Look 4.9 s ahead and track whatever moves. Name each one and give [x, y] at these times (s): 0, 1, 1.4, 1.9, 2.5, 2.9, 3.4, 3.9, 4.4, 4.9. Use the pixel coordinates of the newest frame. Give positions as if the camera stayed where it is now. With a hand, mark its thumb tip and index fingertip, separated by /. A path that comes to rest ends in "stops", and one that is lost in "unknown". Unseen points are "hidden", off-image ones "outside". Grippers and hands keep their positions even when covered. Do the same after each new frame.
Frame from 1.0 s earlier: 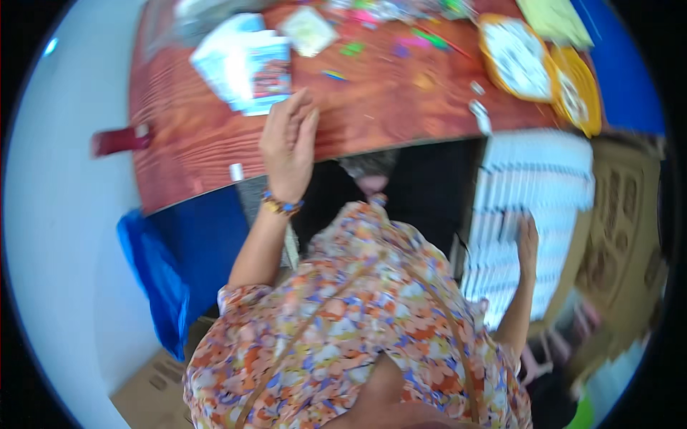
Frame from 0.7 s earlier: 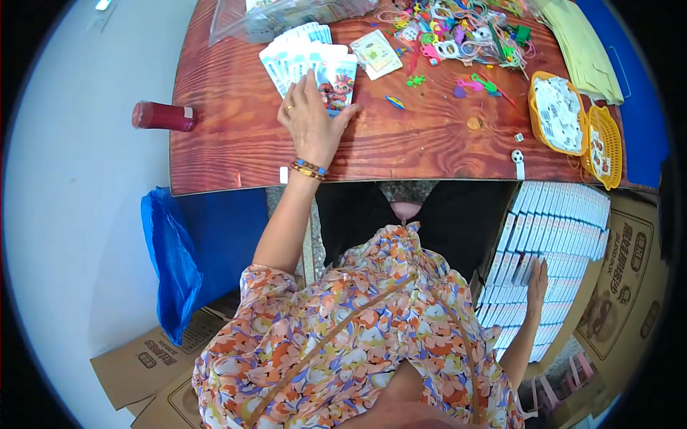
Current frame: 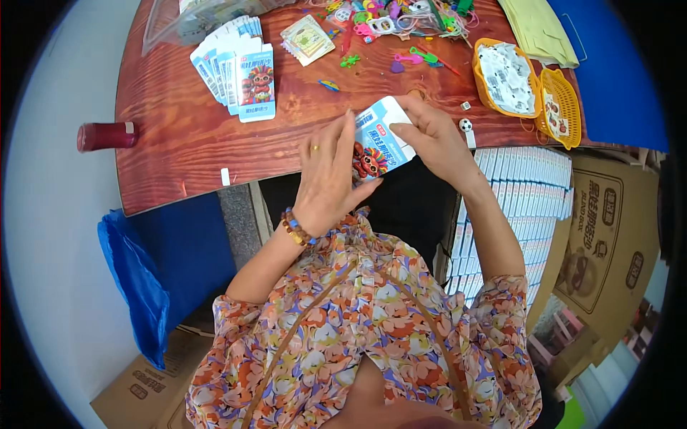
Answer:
small blue cartoon-printed box: [376, 145] [374, 139] [371, 146] [379, 159] [382, 161] [385, 166] [379, 175] [375, 172] [349, 119] [301, 128]
left hand: [370, 179]/[351, 111] [368, 150]/[349, 105] [368, 156]/[357, 114] [375, 166]/[365, 118] [381, 168]/[365, 112] [383, 171]/[376, 126] [382, 171]/[382, 134] [371, 162]/[369, 129] [365, 151]/[296, 90] [329, 156]/[276, 114]
right hand: [392, 127]/[381, 104] [396, 126]/[390, 109] [396, 120]/[391, 111] [408, 117]/[393, 108] [407, 143]/[390, 122] [410, 149]/[400, 123] [405, 152]/[394, 137] [393, 144]/[383, 129] [359, 106]/[341, 110] [318, 47]/[341, 33]

